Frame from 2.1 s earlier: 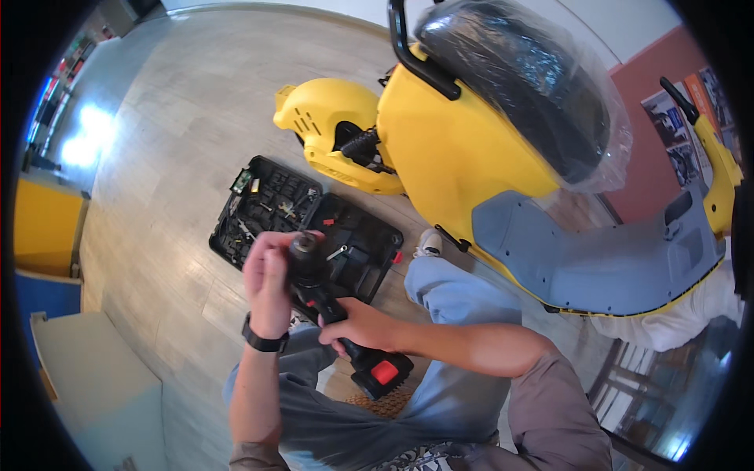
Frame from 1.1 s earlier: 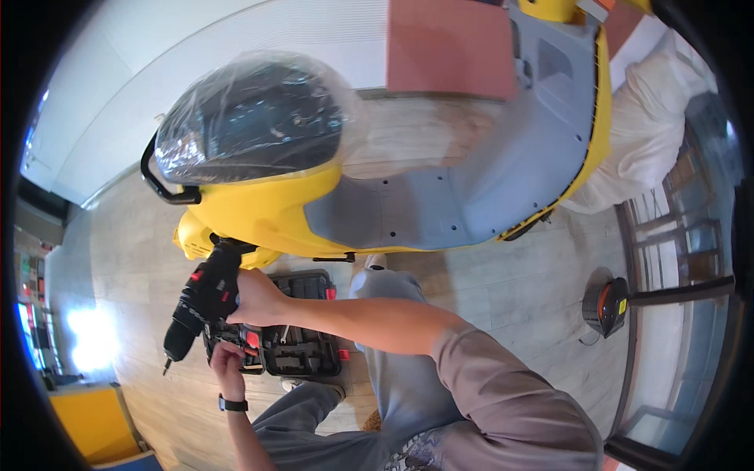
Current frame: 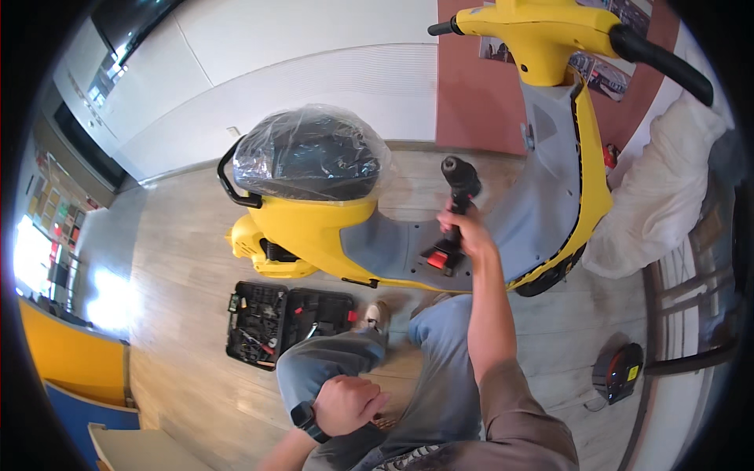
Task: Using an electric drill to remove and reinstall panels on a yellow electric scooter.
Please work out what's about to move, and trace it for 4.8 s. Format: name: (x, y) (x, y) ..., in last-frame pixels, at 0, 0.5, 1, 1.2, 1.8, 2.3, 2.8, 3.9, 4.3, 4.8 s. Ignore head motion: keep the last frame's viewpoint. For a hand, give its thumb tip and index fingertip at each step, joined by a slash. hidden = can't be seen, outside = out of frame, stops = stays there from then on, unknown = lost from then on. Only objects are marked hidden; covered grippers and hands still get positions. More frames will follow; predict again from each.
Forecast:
black and red cordless drill: (456, 206) (487, 237) (447, 258) (447, 260) (443, 256) stops
left hand: (387, 398)/(367, 404) (465, 322)/(458, 319) (475, 276)/(468, 288) (492, 283)/(477, 282) (492, 276)/(473, 270) (489, 262)/(470, 259) (487, 257)/(473, 254) (487, 271)/(487, 276) (485, 270)/(484, 276) (488, 278)/(487, 276)
right hand: (440, 219)/(448, 209) (476, 242)/(476, 233) (446, 271)/(446, 269) (440, 270)/(446, 269) (438, 265)/(443, 266) stops

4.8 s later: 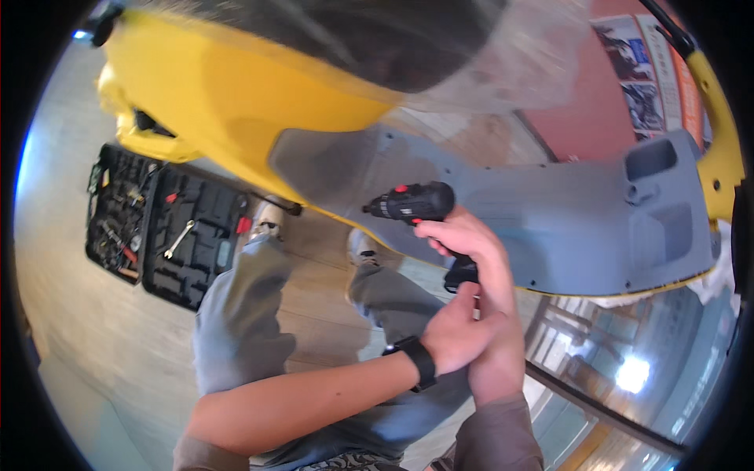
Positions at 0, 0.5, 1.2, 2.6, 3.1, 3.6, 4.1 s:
black and red cordless drill: (429, 219) (487, 239) (480, 256) (483, 258) (481, 217) (477, 203) (478, 204)
left hand: (498, 319)/(484, 296) (500, 360)/(490, 334) (493, 370)/(488, 357) (493, 371)/(485, 358) (499, 352)/(484, 313) (511, 325)/(487, 290) (510, 328)/(488, 288)
right hand: (419, 232)/(424, 233) (478, 248)/(479, 249) (471, 266)/(472, 262) (474, 267)/(475, 265) (478, 199)/(471, 208) (472, 187)/(466, 195) (473, 188)/(467, 197)

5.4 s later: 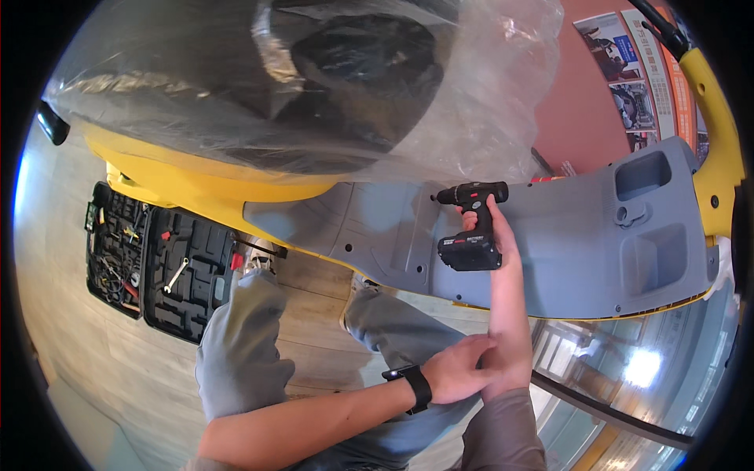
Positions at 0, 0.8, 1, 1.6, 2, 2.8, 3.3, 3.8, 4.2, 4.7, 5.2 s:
black and red cordless drill: (477, 219) (471, 221) (474, 219) (475, 213) (424, 213) stops
left hand: (499, 373)/(493, 338) (497, 383)/(489, 364) (495, 383)/(486, 364) (495, 376)/(484, 357) (491, 347)/(466, 341) stops
right hand: (494, 192)/(462, 207) (481, 190)/(455, 211) (484, 190)/(457, 211) (485, 187)/(459, 204) (433, 170)/(407, 188) (420, 176)/(396, 188) (421, 176)/(397, 189) (423, 169)/(401, 190) (424, 168)/(400, 191) (424, 166)/(400, 190) (419, 175)/(402, 190)

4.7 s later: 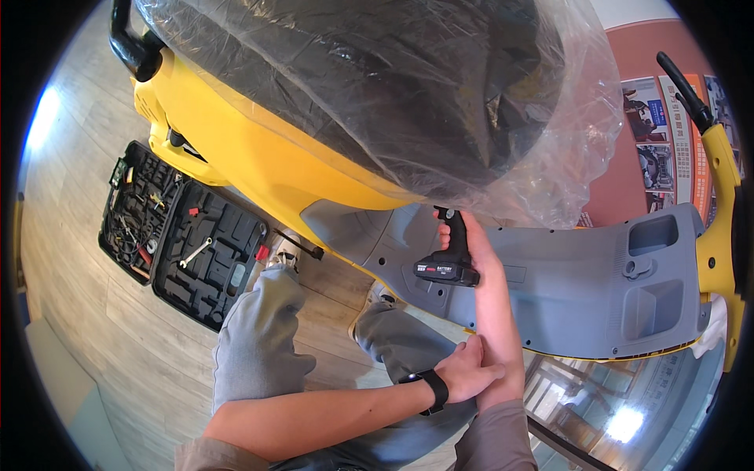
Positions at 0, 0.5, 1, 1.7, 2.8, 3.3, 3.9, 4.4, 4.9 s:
black and red cordless drill: (455, 239) (454, 240) (451, 238) (447, 238) (514, 275) (498, 430) (397, 371) (379, 350) (389, 347)
left hand: (502, 367)/(479, 359) (501, 368)/(477, 361) (501, 367)/(478, 357) (502, 368)/(478, 360) (443, 317)/(436, 318) (446, 305)/(434, 316) (438, 325)/(430, 334) (437, 333)/(428, 345) (436, 335)/(426, 347)
right hand: (463, 199)/(438, 217) (458, 206)/(440, 217) (462, 205)/(437, 217) (462, 205)/(438, 218) (475, 265)/(490, 234) (464, 444)/(502, 408) (380, 368)/(402, 374) (360, 351)/(383, 356) (367, 346)/(383, 347)

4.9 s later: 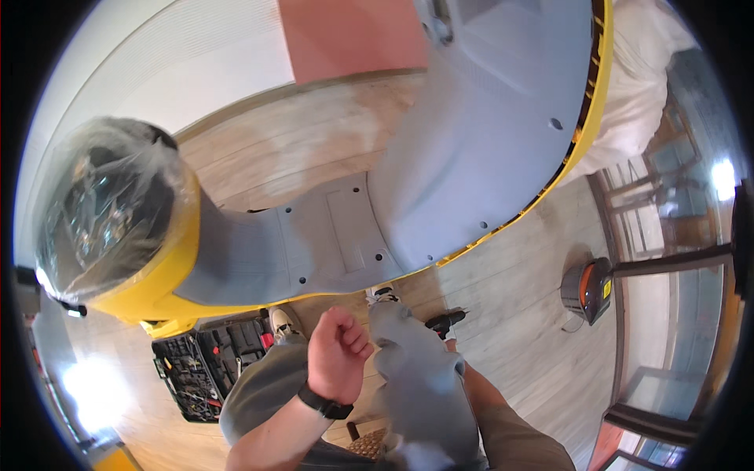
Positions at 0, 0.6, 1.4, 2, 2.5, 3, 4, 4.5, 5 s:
black and red cordless drill: (444, 325) (427, 371) (427, 371) (427, 371) (427, 371) (427, 371) hidden hidden hidden
gray plastic footboard panel: (332, 235) (332, 235) (332, 235) (340, 241) (338, 241) (350, 236) (375, 370) (382, 429) (335, 414)
left hand: (343, 311)/(342, 328) (394, 310)/(397, 313) (337, 286)/(334, 285) (326, 279)/(307, 294) (318, 285)/(320, 290) (327, 292)/(324, 287) (278, 331)/(284, 296) (299, 394)/(291, 362) (265, 368)/(252, 343)
right hand: (427, 339)/(445, 328) (378, 292)/(358, 259) (358, 244)/(361, 221) (347, 183)/(355, 180) (339, 166)/(351, 171) (347, 157)/(363, 160) (334, 212)/(374, 219) (341, 290)/(376, 290) (316, 278)/(359, 292)

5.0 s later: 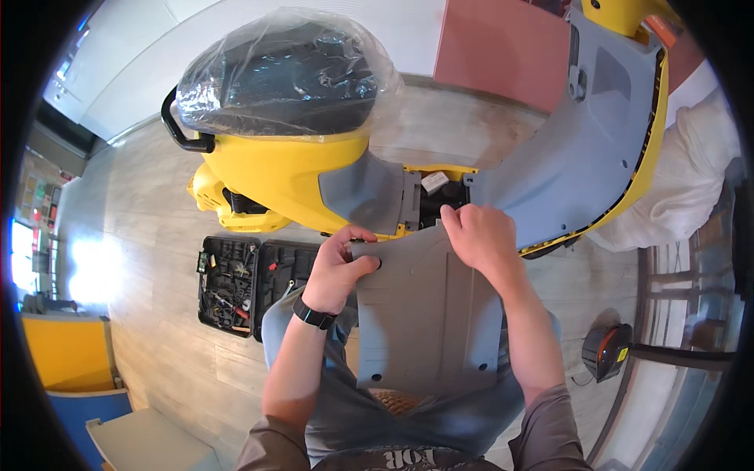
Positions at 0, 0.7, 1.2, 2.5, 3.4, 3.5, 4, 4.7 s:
left hand: (374, 264)/(373, 240) (366, 246)/(375, 239) (370, 244)/(378, 239) (371, 245)/(381, 243) (373, 243)/(380, 243) (373, 243)/(380, 243) (375, 245)/(383, 242) (362, 243)/(371, 240)
right hand: (448, 209)/(467, 235) (451, 210)/(475, 233) (416, 249)/(408, 239) (400, 266)/(395, 259) (406, 256)/(398, 252) (407, 255)/(400, 250) (404, 256)/(403, 251) (390, 265)/(392, 258)

